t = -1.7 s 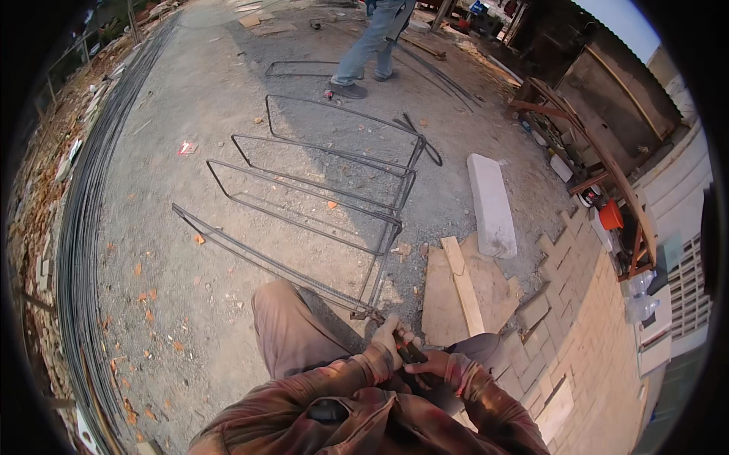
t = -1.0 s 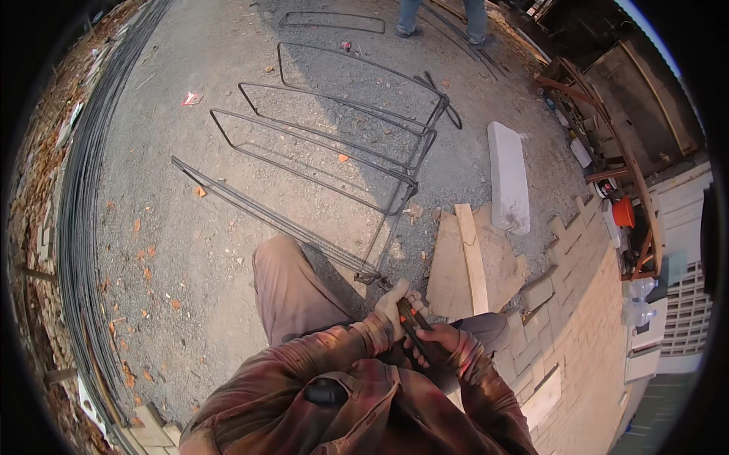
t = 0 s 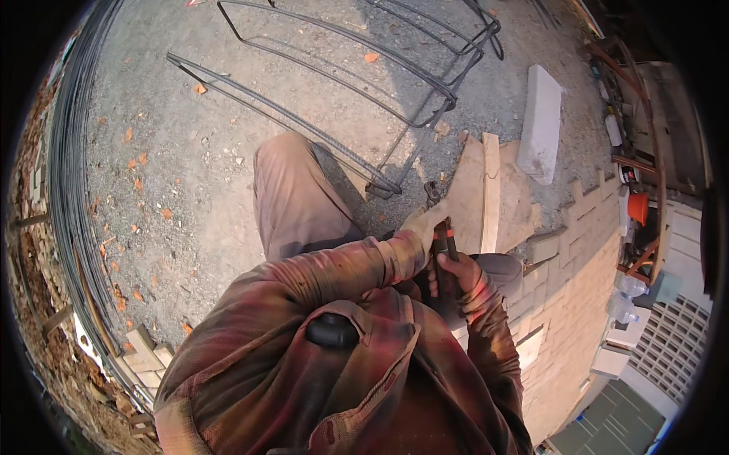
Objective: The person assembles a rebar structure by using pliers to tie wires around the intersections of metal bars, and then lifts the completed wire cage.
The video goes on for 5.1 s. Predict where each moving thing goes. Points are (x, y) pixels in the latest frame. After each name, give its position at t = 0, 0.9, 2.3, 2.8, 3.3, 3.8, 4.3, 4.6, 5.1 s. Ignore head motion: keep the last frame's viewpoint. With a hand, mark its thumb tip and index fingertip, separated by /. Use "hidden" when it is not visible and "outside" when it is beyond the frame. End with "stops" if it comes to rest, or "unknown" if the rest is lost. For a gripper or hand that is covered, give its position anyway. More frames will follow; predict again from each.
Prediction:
black and orange pliers: (442, 231) (434, 167) (424, 156) (420, 168) (420, 169) (422, 167) (469, 149) (517, 129) (512, 143)
left hand: (436, 199)/(440, 219) (297, 138)/(284, 135) (297, 140)/(291, 140) (266, 186)/(247, 164) (257, 193)/(237, 172) (257, 189)/(235, 169) (265, 181)/(249, 161) (262, 181)/(246, 160) (240, 209)/(224, 192)
right hand: (444, 255)/(444, 252) (424, 179)/(428, 182) (428, 139)/(418, 145) (405, 187)/(410, 189) (404, 189)/(409, 189) (407, 185)/(411, 183) (441, 146)/(441, 140) (507, 143)/(504, 124) (510, 142)/(504, 125)

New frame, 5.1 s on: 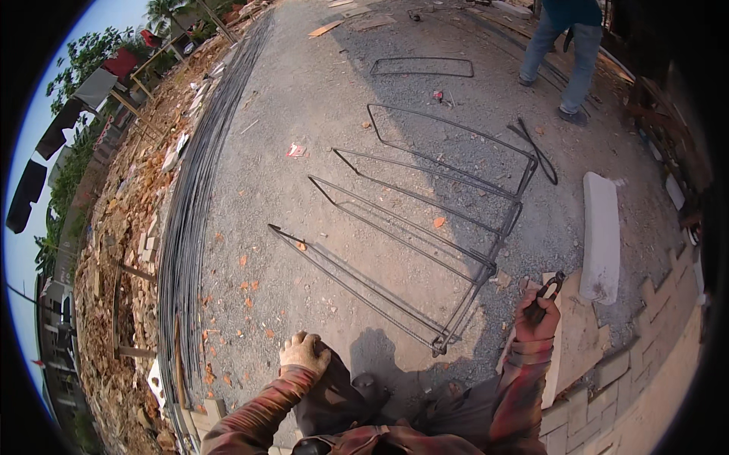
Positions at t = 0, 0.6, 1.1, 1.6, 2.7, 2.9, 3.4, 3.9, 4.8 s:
black and orange pliers: (543, 298) (543, 435) outside (384, 231) (297, 184) (303, 149) (305, 57) (305, 45) (334, 75)
left hand: (326, 352)/(316, 338) (329, 450)/(325, 433) (226, 364)/(229, 363) (197, 348)/(202, 352) (197, 160)/(199, 163) (215, 131)/(217, 135) (273, 69)/(272, 74) (297, 38)/(295, 40) (349, 58)/(347, 59)
right hand: (541, 298)/(537, 282) (509, 443)/(516, 444) outside (372, 252)/(375, 262) (275, 190)/(283, 200) (287, 153)/(290, 161) (289, 60)/(287, 68) (284, 46)/(287, 55) (330, 67)/(327, 68)

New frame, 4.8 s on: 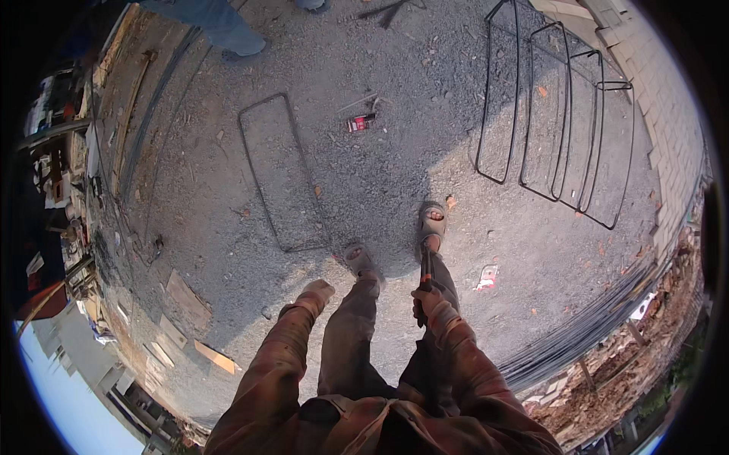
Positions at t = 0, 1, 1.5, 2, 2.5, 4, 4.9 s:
black and orange pliers: (426, 279) (402, 272) (491, 299) (499, 322) (531, 279) (606, 357) (590, 363)
rectangular rebar stirrup: (281, 174) (272, 179) (268, 194) (359, 211) (452, 257) (549, 271) (509, 308)
left hand: (332, 288)/(330, 290) (309, 241)/(304, 245) (232, 239)/(237, 250) (255, 285)/(248, 305) (407, 417)/(379, 395) (586, 337)/(575, 324) (556, 376)/(535, 353)
right hand: (411, 293)/(414, 297) (393, 282)/(397, 284) (475, 306)/(479, 310) (485, 327)/(484, 334) (527, 273)/(519, 265) (595, 360)/(595, 356) (576, 382)/(572, 375)

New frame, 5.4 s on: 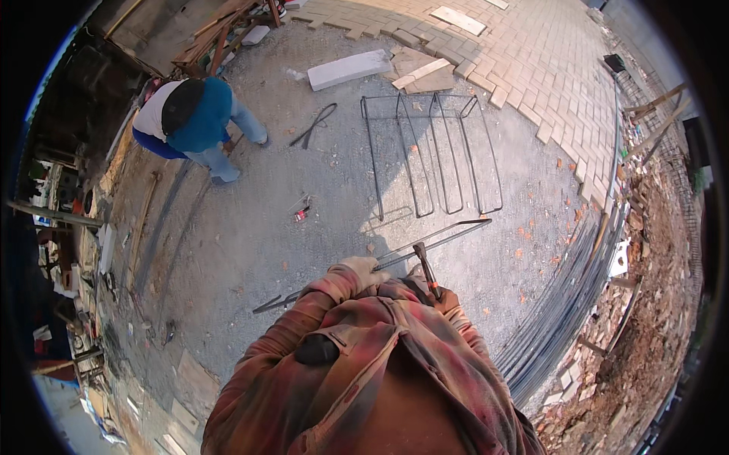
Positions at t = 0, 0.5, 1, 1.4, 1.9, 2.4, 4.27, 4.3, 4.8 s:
black and orange pliers: (429, 276) (438, 278) (437, 278) (427, 289) (421, 289) (425, 294) (437, 300) (440, 299) (449, 303)
rectangular rebar stirrup: (374, 265) (369, 271) (369, 275) (367, 279) (370, 280) (376, 277) (361, 280) (361, 279) (367, 286)
left hand: (385, 277)/(373, 272) (386, 279)/(374, 273) (387, 282)/(370, 275) (386, 280)/(378, 277) (378, 287)/(372, 284) (385, 286)/(371, 287) (393, 286)/(377, 282) (393, 287)/(377, 284) (399, 286)/(386, 290)
right hand: (428, 291)/(432, 293) (444, 290)/(434, 290) (437, 296)/(441, 291) (422, 309)/(427, 304) (422, 311)/(424, 306) (423, 316)/(427, 309) (434, 320)/(438, 316) (434, 319)/(439, 316) (441, 320)/(446, 317)

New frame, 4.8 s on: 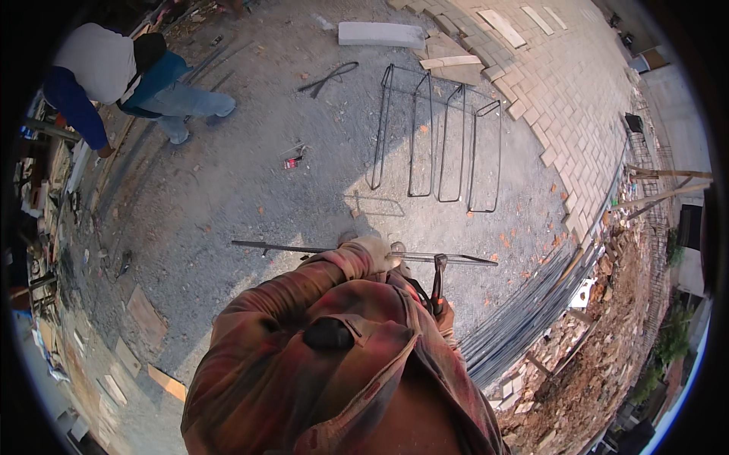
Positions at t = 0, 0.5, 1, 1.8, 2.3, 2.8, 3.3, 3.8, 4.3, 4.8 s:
black and orange pliers: (437, 289) (430, 291) (450, 289) (508, 297) (534, 290) (529, 270) (547, 252) (561, 252) (557, 256) (537, 263)
rectangular rebar stirrup: (364, 253) (367, 248) (386, 257) (455, 264) (476, 252) (484, 233) (490, 230) (509, 238) (499, 251) (481, 248)
left hand: (400, 260)/(382, 261) (398, 263)/(382, 253) (414, 267)/(398, 262) (480, 273)/(460, 269) (503, 263)/(486, 259) (513, 254)/(492, 245) (520, 240)/(500, 237) (529, 243)/(511, 244) (524, 252)/(506, 257) (503, 254)/(487, 255)
right hand: (425, 304)/(430, 302) (419, 309)/(427, 307) (433, 308)/(437, 302) (486, 309)/(487, 306) (509, 300)/(507, 306) (510, 291)/(512, 292) (528, 270)/(527, 269) (542, 269)/(542, 267) (540, 274)/(540, 275) (527, 287)/(524, 285)

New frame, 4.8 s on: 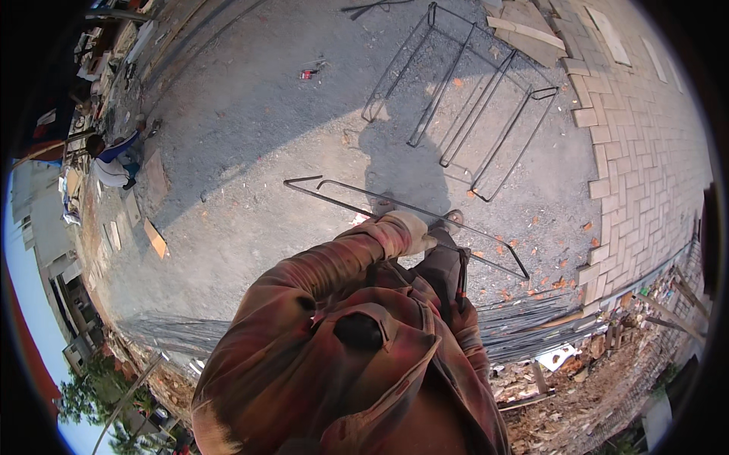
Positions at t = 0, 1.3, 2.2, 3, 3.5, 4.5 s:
black and orange pliers: (461, 281) (480, 226) stops
rectangular rebar stirrup: (410, 222) (413, 198) (415, 195) (420, 199) (417, 196) (427, 177)
left hand: (432, 244)/(418, 234) (426, 206)/(418, 202) (415, 221)/(413, 217) (351, 160)/(345, 163) (343, 152)/(340, 161) (366, 133)/(364, 133)
right hand: (451, 302)/(456, 299) (501, 231)/(493, 240) (490, 217)/(490, 218) (495, 221)/(488, 227) (493, 219)/(487, 228) (511, 237)/(509, 240)

